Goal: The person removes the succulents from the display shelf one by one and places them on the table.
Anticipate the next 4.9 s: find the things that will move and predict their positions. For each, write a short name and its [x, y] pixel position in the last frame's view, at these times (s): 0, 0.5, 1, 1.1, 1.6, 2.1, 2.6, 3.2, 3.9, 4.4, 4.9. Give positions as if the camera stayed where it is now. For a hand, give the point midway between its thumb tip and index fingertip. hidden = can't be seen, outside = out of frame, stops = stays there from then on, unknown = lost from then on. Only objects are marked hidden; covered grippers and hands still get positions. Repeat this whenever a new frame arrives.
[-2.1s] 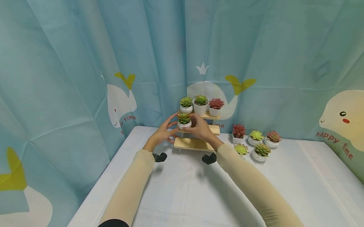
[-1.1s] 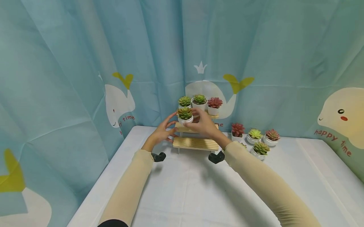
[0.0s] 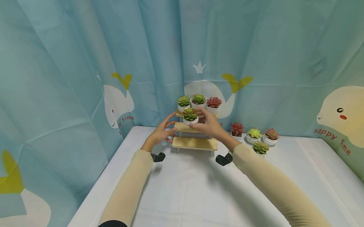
olive-green succulent in small round white pot: [191, 117] [201, 121] [218, 123] [222, 124] [245, 127] [270, 133] [277, 138] [278, 147] [278, 151] stops
right hand: [191, 117] [202, 121] [219, 124] [224, 125] [248, 129] [274, 135] [281, 141] [281, 149] [281, 153] stops

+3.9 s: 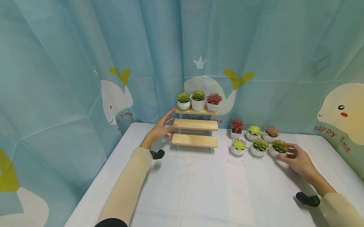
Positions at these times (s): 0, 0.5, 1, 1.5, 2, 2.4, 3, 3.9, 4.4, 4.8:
right hand: [281, 150] [282, 151] [282, 151] [282, 151] [283, 148] [285, 143] [279, 129] [247, 111] [230, 106] [222, 103]

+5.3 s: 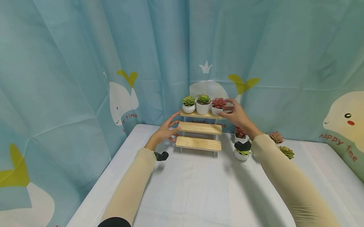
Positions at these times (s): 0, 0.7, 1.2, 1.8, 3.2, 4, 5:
pink-red succulent in square white pot: [218, 106] [218, 106] [219, 106] [218, 106] [232, 113] [247, 132] [251, 158]
right hand: [221, 105] [220, 106] [220, 106] [221, 106] [235, 112] [250, 131] [252, 158]

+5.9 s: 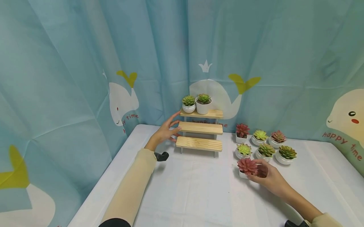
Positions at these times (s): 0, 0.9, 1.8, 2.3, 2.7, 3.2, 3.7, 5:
right hand: [248, 170] [249, 169] [253, 162] [256, 150] [257, 135] [245, 122] [230, 110] [207, 100]

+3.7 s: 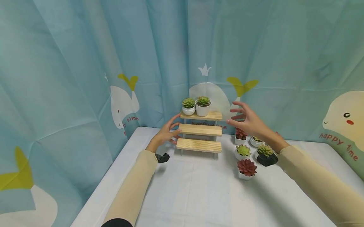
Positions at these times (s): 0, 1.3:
right hand: [229, 111] [207, 102]

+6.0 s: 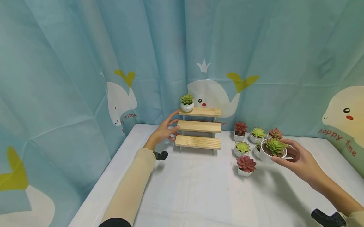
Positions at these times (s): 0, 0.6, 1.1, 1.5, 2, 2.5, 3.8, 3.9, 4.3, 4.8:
green succulent in large round white pot: [272, 151] [274, 163] [272, 169] stops
right hand: [277, 150] [277, 163] [276, 168] [275, 169] [276, 169] [276, 169] [285, 143] [287, 139] [286, 121] [272, 114]

